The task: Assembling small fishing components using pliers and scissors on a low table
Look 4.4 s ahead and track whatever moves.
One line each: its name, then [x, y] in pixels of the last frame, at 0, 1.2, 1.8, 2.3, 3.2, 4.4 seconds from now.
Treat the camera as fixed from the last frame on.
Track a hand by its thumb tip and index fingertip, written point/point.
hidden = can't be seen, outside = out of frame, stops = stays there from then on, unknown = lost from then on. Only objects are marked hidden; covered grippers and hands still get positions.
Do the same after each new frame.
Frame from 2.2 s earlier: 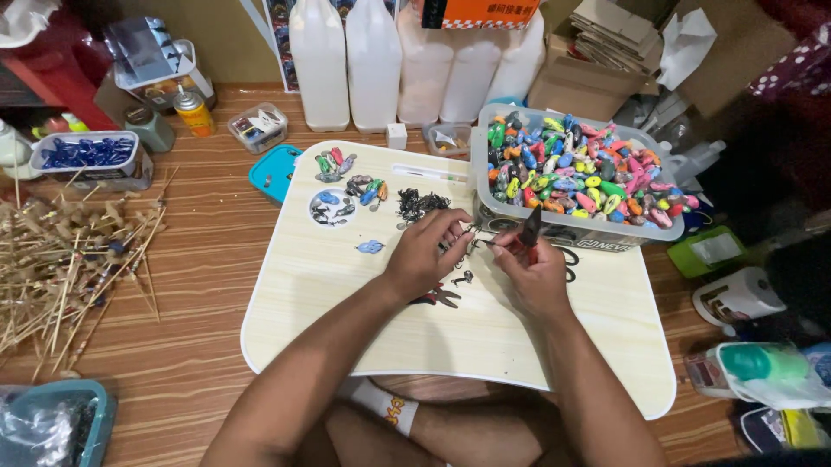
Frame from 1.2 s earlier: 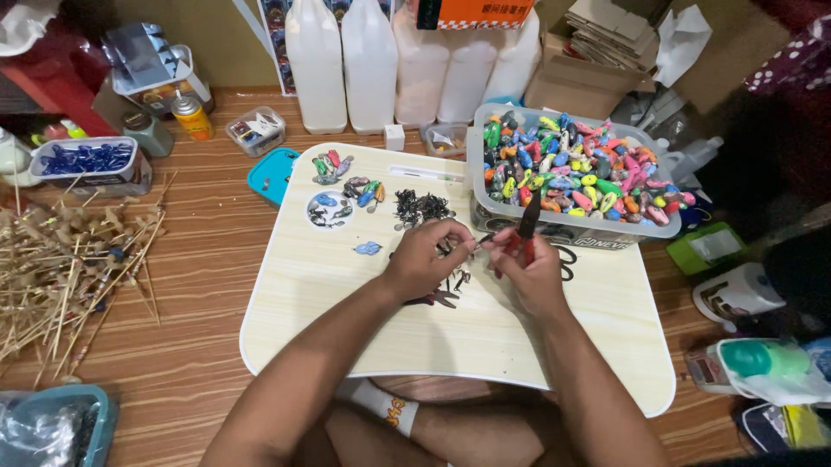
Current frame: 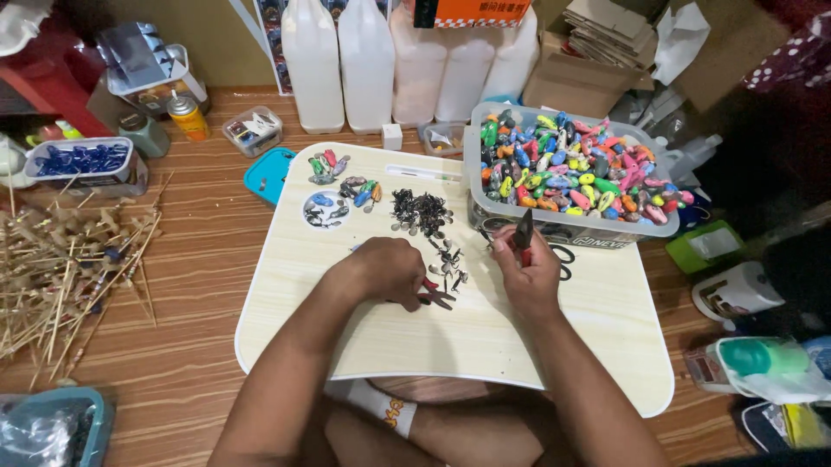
red-handled needle-nose pliers: [523, 243] [526, 255] [513, 244] [479, 251] [496, 257] [486, 264]
red-and-black curved-handle pliers: [427, 293] [446, 246] [433, 236] [395, 211] [397, 229] [400, 238]
small black fishing hook assembly: [490, 237] [488, 243] [477, 233] [433, 200] hidden [441, 244]
left hand: [412, 311]/[412, 296] [452, 251]/[461, 253] [449, 240]/[438, 249] [411, 208]/[399, 215] [414, 231]/[399, 229] [415, 240]/[400, 248]
right hand: [493, 246]/[496, 250] [497, 251]/[499, 257] [483, 249]/[487, 247] [472, 268]/[484, 214] [496, 271]/[483, 246] [490, 272]/[464, 246]

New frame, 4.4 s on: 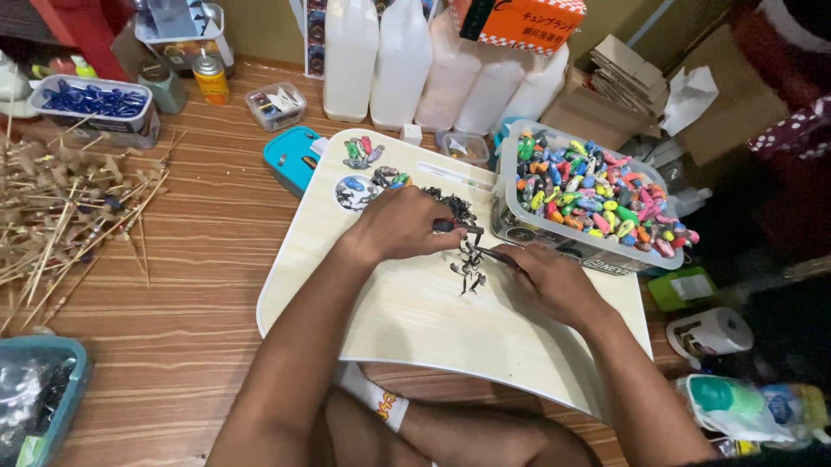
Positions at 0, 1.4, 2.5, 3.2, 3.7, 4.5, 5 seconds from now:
red-handled needle-nose pliers: [514, 263] [488, 257] [494, 248] [492, 260] [492, 261] [494, 250] [516, 247]
red-and-black curved-handle pliers: [444, 226] [437, 195] [451, 203] [436, 191] [444, 198] [446, 197] [431, 192]
small black fishing hook assembly: [478, 237] [471, 190] [485, 201] [467, 186] [475, 200] [475, 200] [461, 190]
left hand: [461, 229]/[439, 235] [452, 194]/[438, 199] [472, 201]/[452, 204] [456, 190]/[431, 194] [464, 201]/[438, 203] [463, 200]/[436, 205] [452, 194]/[426, 201]
right hand: [516, 272]/[495, 244] [483, 274]/[487, 216] [494, 256]/[495, 210] [492, 275]/[491, 221] [497, 268]/[495, 216] [482, 273]/[484, 208] [519, 248]/[502, 219]

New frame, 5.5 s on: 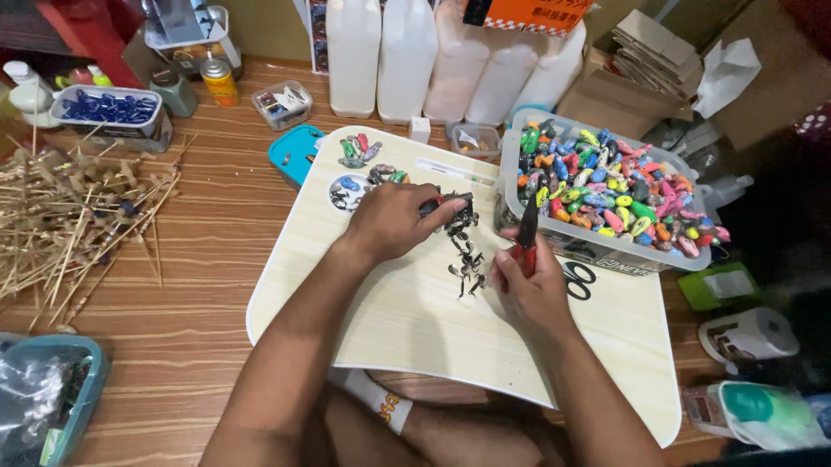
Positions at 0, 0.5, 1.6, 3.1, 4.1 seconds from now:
red-handled needle-nose pliers: [526, 244] [527, 248] [543, 239] [552, 227] [522, 258]
red-and-black curved-handle pliers: [434, 204] [446, 224] [427, 284] [417, 292] [417, 292]
small black fishing hook assembly: [469, 204] [487, 228] [498, 243] [513, 234] [488, 243]
left hand: [458, 206]/[435, 211] [469, 220]/[439, 237] [446, 289]/[417, 256] [454, 275]/[448, 268] [479, 245]/[481, 245]
right hand: [498, 255]/[501, 232] [494, 242]/[497, 235] [522, 240]/[516, 241] [521, 238]/[522, 229] [487, 256]/[497, 248]

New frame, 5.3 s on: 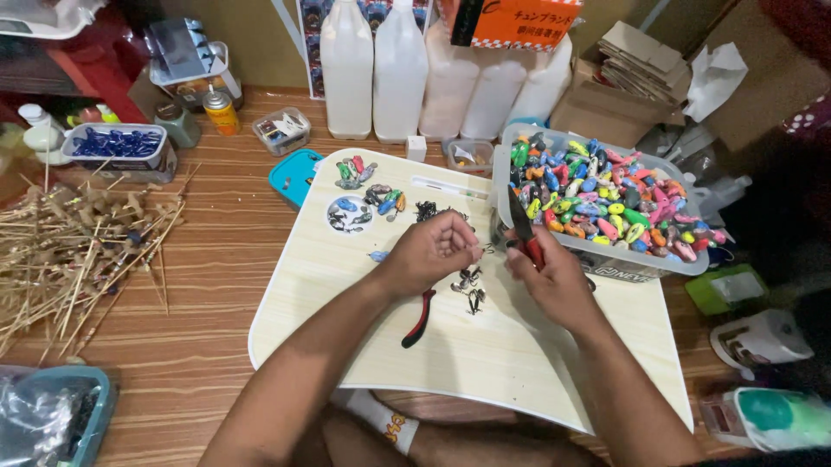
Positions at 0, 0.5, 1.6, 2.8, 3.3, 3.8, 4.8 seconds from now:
red-handled needle-nose pliers: [527, 237] [520, 268] [506, 274] [507, 255] [522, 263] [522, 266] [521, 240]
small black fishing hook assembly: [486, 246] [476, 239] [466, 244] [476, 250] [479, 250] [476, 248] [473, 231]
left hand: [471, 253]/[476, 241] [468, 254]/[484, 230] [459, 258]/[483, 240] [462, 250]/[475, 242] [467, 242]/[477, 229] [468, 237]/[474, 225] [465, 243]/[470, 218]
right hand: [510, 254]/[507, 238] [522, 285]/[509, 260] [498, 296]/[491, 280] [480, 263]/[481, 251] [484, 263]/[489, 255] [477, 262]/[483, 254] [509, 257]/[504, 234]

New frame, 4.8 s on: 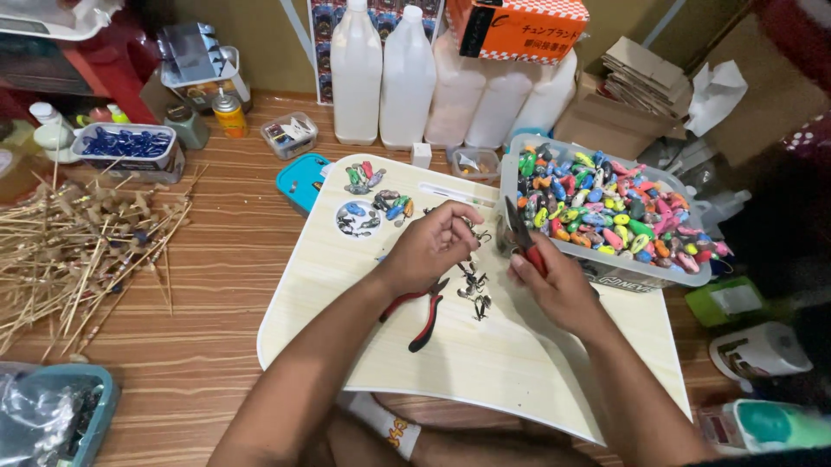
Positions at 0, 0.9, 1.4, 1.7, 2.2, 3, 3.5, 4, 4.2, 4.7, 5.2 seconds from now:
red-handled needle-nose pliers: [526, 245] [521, 272] [517, 276] [510, 278] [506, 277] [523, 257] [524, 261] [524, 266] [519, 250] [489, 277] [486, 276]
small black fishing hook assembly: [479, 235] [481, 243] [476, 244] [472, 245] [468, 244] [484, 249] [482, 250] [482, 253] [472, 235] [465, 220] [470, 221]
left hand: [472, 247]/[476, 222] [471, 253]/[492, 233] [468, 254]/[492, 235] [466, 257]/[489, 244] [461, 252]/[484, 237] [476, 242]/[486, 233] [479, 238]/[485, 229] [478, 237]/[485, 227] [469, 224]/[475, 213] [457, 207]/[463, 196] [462, 210]/[468, 199]
right hand: [514, 261]/[509, 239] [520, 290]/[508, 264] [511, 291]/[502, 272] [500, 291]/[498, 285] [499, 296]/[496, 292] [491, 261]/[492, 254] [483, 266]/[489, 257] [483, 268]/[490, 260] [492, 261]/[495, 258] [491, 289]/[467, 277] [490, 286]/[468, 282]

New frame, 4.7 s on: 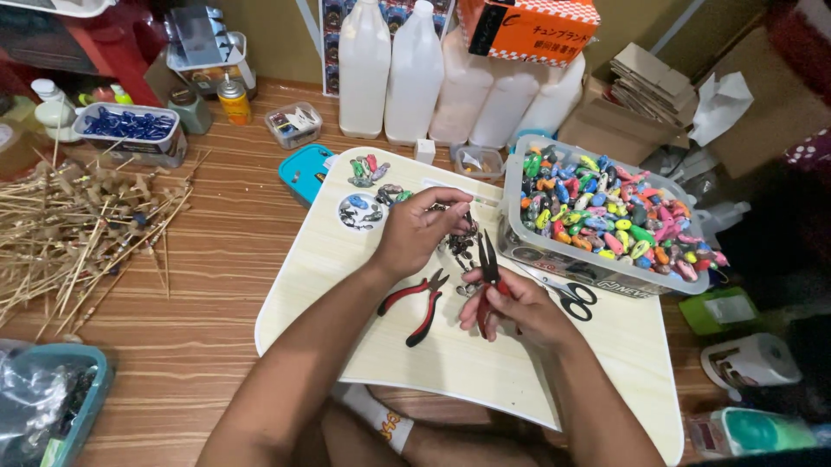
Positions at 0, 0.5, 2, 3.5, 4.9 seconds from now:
red-handled needle-nose pliers: [490, 278] [487, 276] [487, 275] [564, 269] [524, 276]
small black fishing hook assembly: [470, 221] [474, 221] [471, 226] [541, 280] hidden
left hand: [462, 208]/[469, 197] [467, 211]/[474, 200] [468, 210]/[473, 213] [478, 271]/[480, 263] [499, 271]/[501, 264]
right hand: [491, 289]/[468, 277] [490, 286]/[469, 282] [494, 284]/[467, 282] [552, 290]/[563, 289] [499, 291]/[503, 286]

